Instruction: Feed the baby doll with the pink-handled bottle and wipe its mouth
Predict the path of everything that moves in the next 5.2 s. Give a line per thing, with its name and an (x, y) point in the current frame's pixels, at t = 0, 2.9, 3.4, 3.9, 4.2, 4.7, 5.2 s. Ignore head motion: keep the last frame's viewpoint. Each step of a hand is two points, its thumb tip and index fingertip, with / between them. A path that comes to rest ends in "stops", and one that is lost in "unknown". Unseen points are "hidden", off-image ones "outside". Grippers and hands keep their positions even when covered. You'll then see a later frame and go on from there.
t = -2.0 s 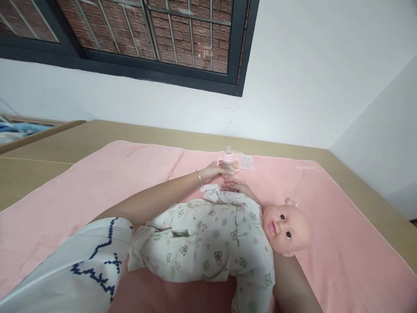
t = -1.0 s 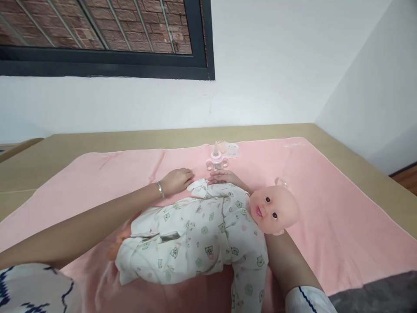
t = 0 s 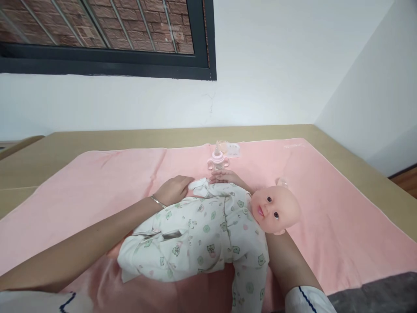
small white wipe: hidden (263, 197) (269, 218) (198, 186) (177, 177) (174, 180) (174, 180)
left hand: (186, 186)/(194, 182) (256, 201)/(254, 210) (261, 219)/(259, 226) (201, 189)/(198, 197) (176, 178)/(172, 183) (227, 198)/(230, 198) unknown

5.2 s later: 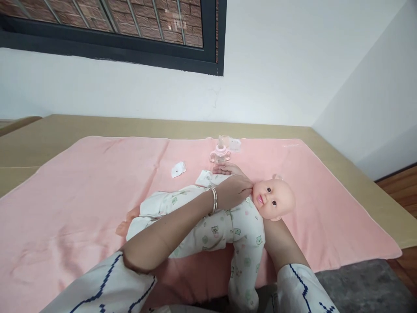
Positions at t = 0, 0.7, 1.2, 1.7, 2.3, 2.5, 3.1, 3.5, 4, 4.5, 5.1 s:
pink-handled baby bottle: (220, 153) (220, 153) (220, 153) (220, 153) (220, 153) (220, 153) (217, 154) (221, 156) (217, 157) (271, 164) (272, 164)
clear bottle cap: (278, 177) (278, 177) (278, 177) (281, 176) (238, 135) (217, 139) (216, 142) hidden hidden hidden (299, 141)

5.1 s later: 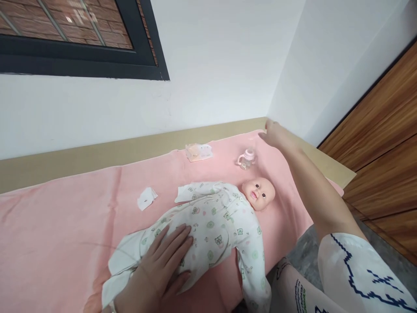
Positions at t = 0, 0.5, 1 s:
clear bottle cap: (263, 133) (260, 169) (262, 173)
left hand: (185, 264)/(196, 240) (188, 266)/(195, 241) (208, 238)/(203, 234)
right hand: (261, 134)/(266, 128) (255, 175)/(263, 161) (272, 190)/(268, 184)

